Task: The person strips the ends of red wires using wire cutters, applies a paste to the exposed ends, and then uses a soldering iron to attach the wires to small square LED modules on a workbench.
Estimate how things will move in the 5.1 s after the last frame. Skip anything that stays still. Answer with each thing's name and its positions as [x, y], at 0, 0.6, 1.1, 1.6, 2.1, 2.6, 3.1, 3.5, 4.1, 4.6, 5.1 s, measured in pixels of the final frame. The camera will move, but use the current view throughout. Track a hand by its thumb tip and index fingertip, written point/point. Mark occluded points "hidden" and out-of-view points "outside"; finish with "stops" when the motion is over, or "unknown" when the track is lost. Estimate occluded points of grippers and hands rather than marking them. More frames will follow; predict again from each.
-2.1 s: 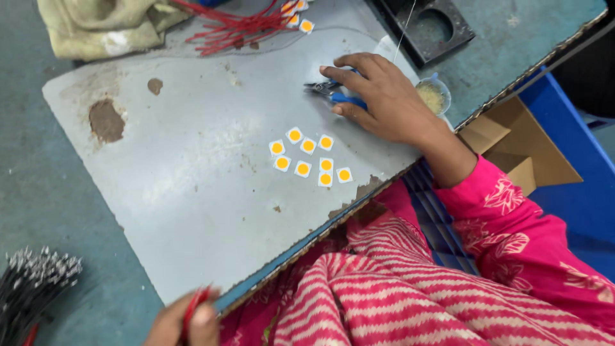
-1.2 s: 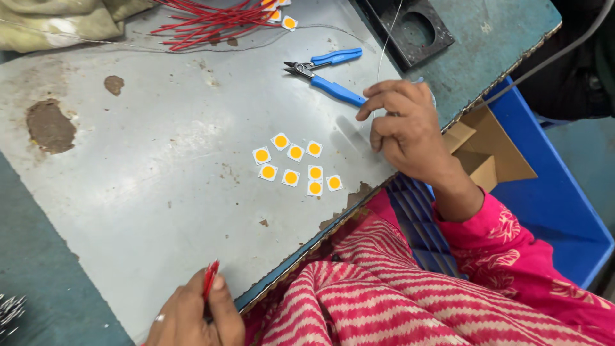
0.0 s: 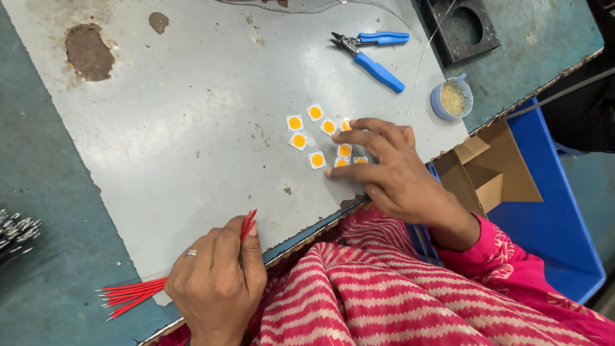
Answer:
bundle of red wires: [159, 285] [161, 285] [163, 286] [165, 286] [166, 286] [166, 286] [167, 290] [166, 292] [167, 288] [171, 282] [170, 280]
square white LED module with yellow centre: [345, 150] [345, 150] [345, 150] [346, 152] [334, 153] stops
right hand: [368, 181]/[333, 173] [379, 182]/[344, 177] [381, 180]/[350, 180] [380, 167]/[348, 158] [376, 175]/[336, 166] [391, 185]/[363, 188] [388, 208]/[358, 207] [374, 218]/[342, 209] [358, 218]/[342, 222] [349, 232]/[355, 223] [309, 129]/[300, 80]

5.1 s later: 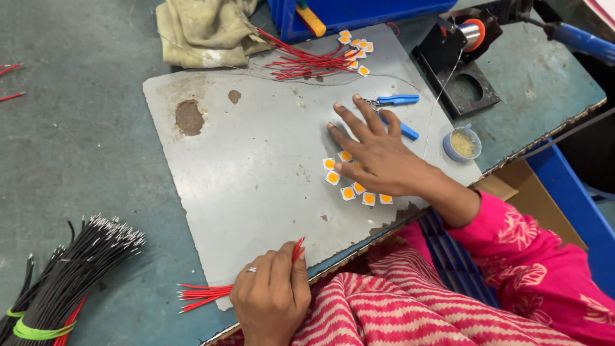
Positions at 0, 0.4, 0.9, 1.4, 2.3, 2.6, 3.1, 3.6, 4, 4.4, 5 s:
bundle of red wires: [224, 291] [194, 333] [333, 240] [452, 239] [476, 230] [476, 229] [489, 231] [495, 236] [489, 239] stops
left hand: [298, 250]/[289, 243] [260, 310]/[250, 298] [333, 254]/[333, 235] [447, 249]/[443, 251] [476, 235]/[474, 232] [479, 234]/[475, 229] [481, 238]/[477, 233] [485, 243]/[482, 231] [483, 246]/[478, 234] [485, 250]/[481, 240] [484, 250]/[482, 241]
right hand: [339, 169]/[332, 130] [293, 273]/[267, 264] [352, 243]/[327, 223] [450, 248]/[428, 244] [480, 231]/[464, 228] [485, 227]/[474, 230] [495, 233]/[479, 233] [498, 240]/[482, 238] [496, 242]/[480, 241] [502, 245]/[486, 243] [497, 242]/[498, 220]

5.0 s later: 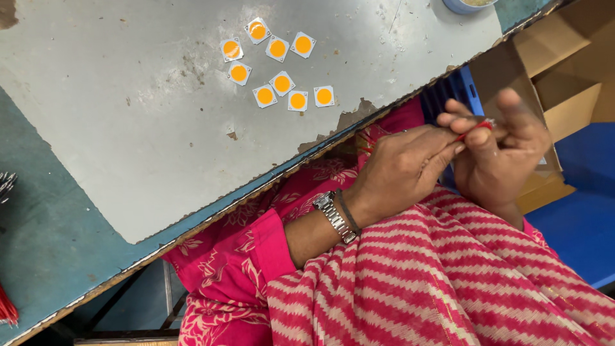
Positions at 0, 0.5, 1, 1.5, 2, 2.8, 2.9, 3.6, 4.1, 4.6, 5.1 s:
bundle of red wires: [471, 133] [461, 140] [457, 145] [316, 207] [365, 149] [374, 152] [375, 153] [378, 154] [370, 151] [365, 153] [362, 157]
small blue cup of paste: [470, 3] [470, 3] [470, 3] [470, 3] [400, 116] [383, 131] [381, 132] [374, 140] [386, 123] [387, 123] [383, 139]
left hand: [457, 149]/[459, 136] [459, 154]/[455, 146] [452, 157]/[452, 149] [317, 203]/[321, 194] [354, 162]/[353, 173] [369, 156]/[360, 174] [369, 156]/[359, 176] [370, 158]/[356, 178] [363, 155]/[350, 178] [362, 159]/[349, 175] [364, 159]/[352, 171]
right hand: [481, 136]/[495, 103] [484, 133]/[486, 117] [480, 139]/[473, 120] [421, 54]/outside [384, 140]/[471, 88] [380, 149]/[474, 95] [377, 150]/[473, 99] [372, 148]/[460, 122] [383, 138]/[479, 93] [382, 139]/[480, 96] [378, 150]/[481, 119]

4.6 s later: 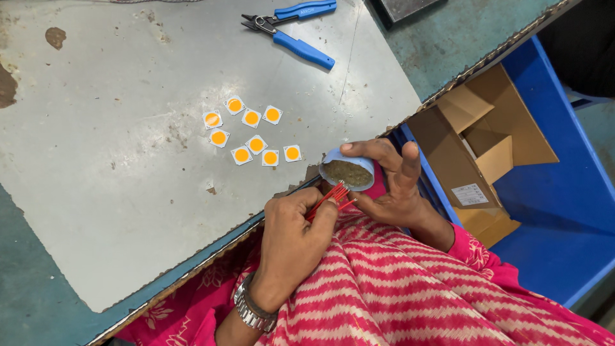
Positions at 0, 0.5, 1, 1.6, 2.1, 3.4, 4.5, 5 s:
bundle of red wires: [332, 198] [330, 201] [332, 202] [319, 201] [317, 197] [309, 191] [313, 203] [318, 211]
small blue cup of paste: [347, 170] [345, 183] [350, 173] [355, 176] [354, 178] [359, 189] [373, 175] [361, 186]
left hand: [330, 203]/[320, 219] [332, 203]/[322, 216] [330, 205]/[319, 219] [319, 205]/[301, 219] [315, 202]/[309, 220] [309, 199]/[312, 217] [320, 207]/[312, 221] [326, 211]/[311, 222]
right hand: [346, 186]/[413, 144] [344, 195]/[416, 161] [346, 186]/[420, 151] [349, 192]/[425, 153] [345, 194]/[426, 157] [349, 195]/[426, 210] [364, 200]/[449, 151] [351, 210]/[431, 164]

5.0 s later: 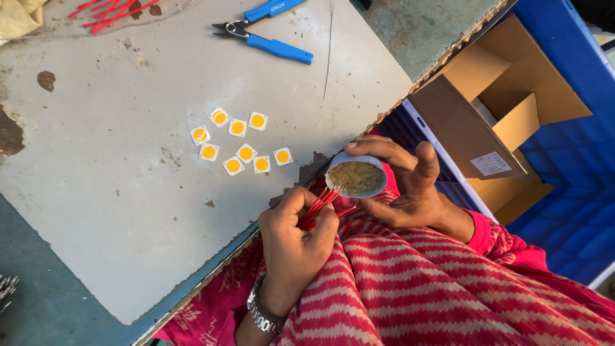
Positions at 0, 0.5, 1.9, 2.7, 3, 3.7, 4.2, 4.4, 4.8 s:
bundle of red wires: [320, 205] [326, 207] [334, 198] [353, 182] [355, 182] [336, 196] [335, 200] [337, 201] [343, 201]
small blue cup of paste: [357, 176] [353, 181] [380, 149] [397, 137] [385, 153] [363, 175] [357, 180] [357, 180] [353, 184]
left hand: [328, 204]/[315, 217] [331, 208]/[317, 221] [345, 200]/[330, 216] [358, 189]/[346, 204] [359, 191]/[350, 199] [342, 201]/[331, 215] [340, 205]/[324, 221] [342, 204]/[329, 219] [348, 203]/[335, 217]
right hand: [356, 198]/[427, 143] [351, 204]/[424, 157] [380, 174]/[465, 116] [396, 161]/[491, 103] [387, 178]/[465, 119] [365, 196]/[424, 143] [359, 203]/[416, 152] [358, 203]/[414, 151] [357, 205]/[410, 155]

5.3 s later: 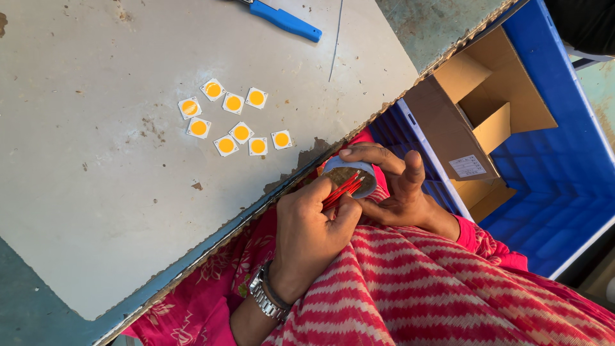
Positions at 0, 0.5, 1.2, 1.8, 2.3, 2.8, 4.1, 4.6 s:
bundle of red wires: [343, 190] [341, 191] [351, 195] [338, 195] [317, 195] [317, 199] [300, 187] [304, 184]
small blue cup of paste: [348, 178] [351, 172] [344, 182] [354, 169] [359, 169] [366, 166] [367, 158] [359, 169]
left hand: [348, 194]/[338, 201] [347, 195]/[334, 203] [350, 202]/[336, 206] [343, 200]/[328, 205] [320, 202]/[306, 215] [322, 205]/[310, 213] [313, 192]/[305, 208] [311, 193]/[308, 210]
right hand: [346, 201]/[413, 154] [349, 195]/[417, 146] [344, 205]/[407, 157] [355, 187]/[427, 136] [357, 187]/[436, 133] [367, 190]/[447, 117] [367, 183]/[445, 106] [362, 189]/[433, 117]

